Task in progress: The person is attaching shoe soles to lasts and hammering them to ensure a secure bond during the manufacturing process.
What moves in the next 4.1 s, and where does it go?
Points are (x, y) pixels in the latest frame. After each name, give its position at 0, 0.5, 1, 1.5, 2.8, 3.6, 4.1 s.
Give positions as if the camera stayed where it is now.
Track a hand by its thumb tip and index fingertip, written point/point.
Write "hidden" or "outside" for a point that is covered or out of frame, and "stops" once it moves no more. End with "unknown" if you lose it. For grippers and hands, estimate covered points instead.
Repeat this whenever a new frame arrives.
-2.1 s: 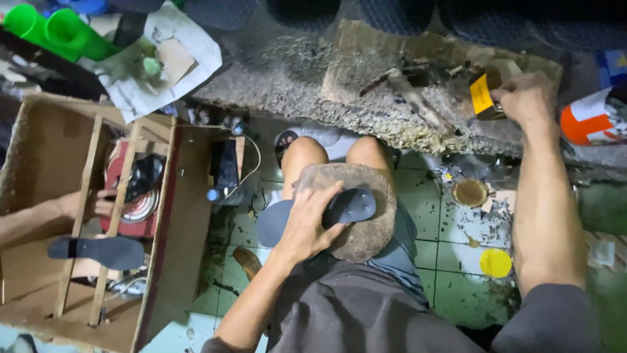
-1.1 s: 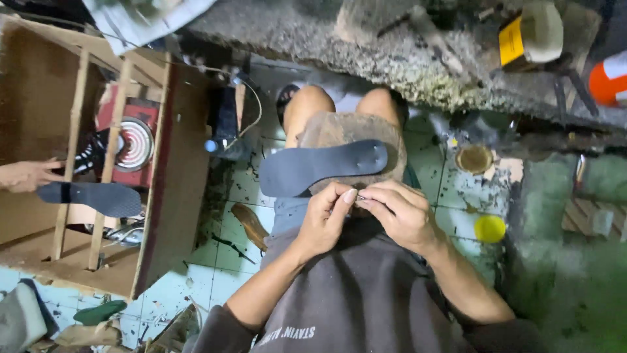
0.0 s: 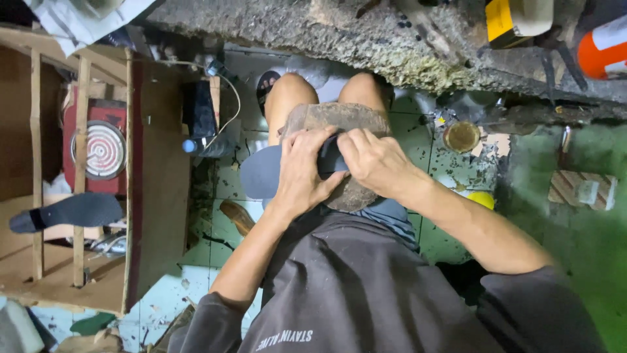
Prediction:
dark grey shoe sole: (304, 165) (312, 168) (305, 170) (309, 172) (308, 161) (518, 233) (536, 319)
cobbler's hammer: (424, 24) (422, 19) (382, 172) (458, 218) (412, 12) stops
left hand: (344, 174)/(330, 129) (345, 169)/(325, 129) (343, 174)/(322, 125) (344, 175)/(322, 124) (341, 170)/(330, 129) (494, 260)/(567, 278) (466, 265)/(491, 255)
right hand: (348, 146)/(343, 141) (415, 23)/(434, 14) (389, 193)/(391, 201) (428, 234)/(428, 220) (332, 155)/(343, 138) (509, 274)/(511, 259) (525, 328)/(521, 331)

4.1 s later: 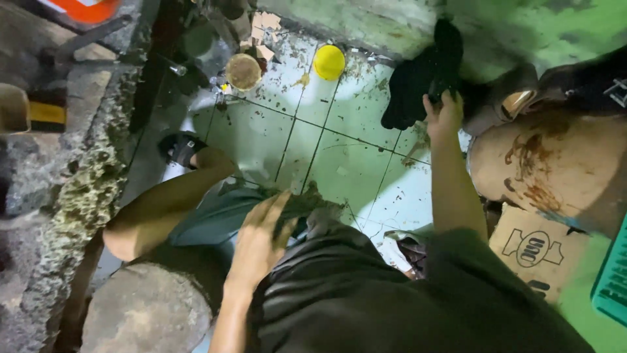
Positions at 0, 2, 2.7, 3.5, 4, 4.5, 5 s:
left hand: (295, 223)/(290, 192) outside outside outside (138, 349)/outside (138, 350)/outside (138, 350)/outside
right hand: (449, 91)/(455, 91) outside outside outside (79, 325)/(70, 323) (103, 344)/(100, 348) (58, 344)/(67, 346)

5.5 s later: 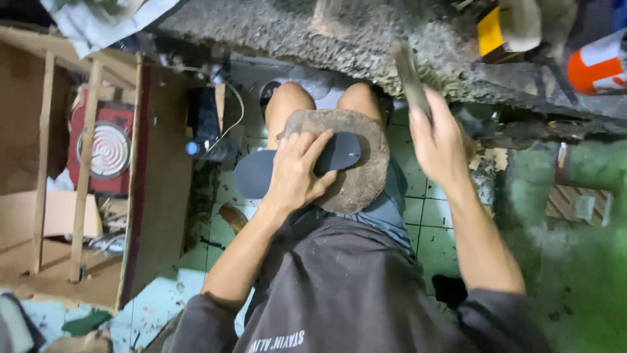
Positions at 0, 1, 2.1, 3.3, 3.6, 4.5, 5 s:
cobbler's hammer: (412, 83) (364, 180) (424, 17) stops
left hand: (335, 169)/(330, 130) (331, 166)/(329, 129) (357, 121)/(337, 137) (346, 188)/(346, 191) (342, 183)/(344, 190) (336, 168)/(327, 128) (337, 167)/(331, 130)
right hand: (413, 102)/(410, 93) (376, 197)/(378, 199) (502, 41)/(496, 39) (354, 188)/(356, 166) (352, 188)/(352, 183) (356, 136)/(353, 136) (377, 102)/(369, 87)

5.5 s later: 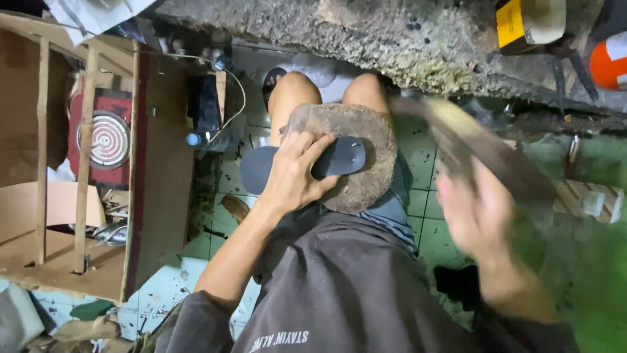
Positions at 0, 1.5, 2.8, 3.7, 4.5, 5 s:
dark grey shoe sole: (303, 164) (308, 166) (309, 160) (307, 160) (310, 152) (306, 158)
cobbler's hammer: (458, 147) (436, 25) (436, 25) (436, 25) (428, 21) (439, 290)
left hand: (335, 175)/(333, 139) (343, 172)/(340, 130) (351, 205)/(358, 208) (342, 169)/(339, 126) (341, 165)/(318, 105) (338, 161)/(325, 117)
right hand: (463, 171)/(451, 170) (522, 3)/outside (359, 195)/(358, 196) (356, 158)/(351, 156) (416, 26)/(424, 24) (392, 200)/(382, 182)

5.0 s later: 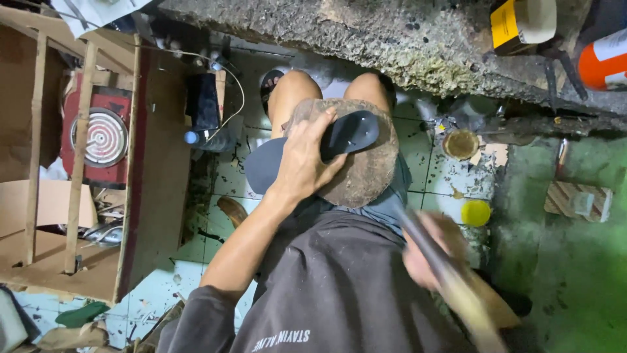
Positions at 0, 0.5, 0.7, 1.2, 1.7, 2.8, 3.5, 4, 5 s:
cobbler's hammer: (446, 275) (390, 159) (465, 265) outside (437, 6) stops
left hand: (343, 153)/(332, 108) (345, 152)/(333, 105) (344, 148)/(330, 108) (349, 163)/(342, 118) (351, 161)/(348, 121) (349, 160)/(350, 114) (350, 157)/(347, 154) (348, 160)/(340, 105) (347, 161)/(334, 107)
right hand: (398, 188)/(388, 171) (381, 171)/(375, 163) (407, 207)/(414, 214) (424, 12)/(447, 21) (518, 40)/(510, 36) (528, 16)/(522, 12) (356, 154)/(355, 142) (362, 130)/(359, 127) (417, 33)/(433, 13)

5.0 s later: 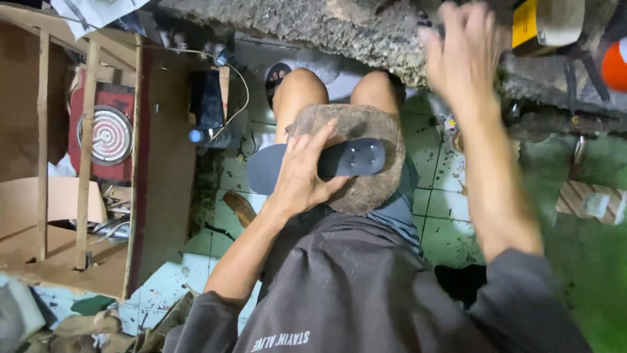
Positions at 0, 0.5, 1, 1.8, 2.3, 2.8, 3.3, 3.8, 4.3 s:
dark grey shoe sole: (315, 163) (315, 164) (316, 162) (318, 164) (319, 164) (354, 154) (506, 245) (521, 306) (495, 304)
cobbler's hammer: (431, 16) (460, 195) (422, 198) (446, 17) (439, 26) (439, 26) (439, 26) (439, 26) hidden
left hand: (347, 175)/(333, 122) (345, 174)/(329, 114) (341, 175)/(327, 116) (350, 175)/(338, 125) (357, 172)/(349, 126) (381, 190)/(391, 144) (511, 283)/(593, 298) (539, 308)/(546, 263) (476, 265)/(484, 246)
right hand: (421, 42)/(438, 21) (409, 176)/(407, 166) (405, 214)/(415, 198) (436, 35)/(455, 20) (354, 166)/(367, 147) (410, 155)/(407, 154) (505, 287)/(495, 269) (522, 317)/(519, 322) (474, 303)/(468, 311)

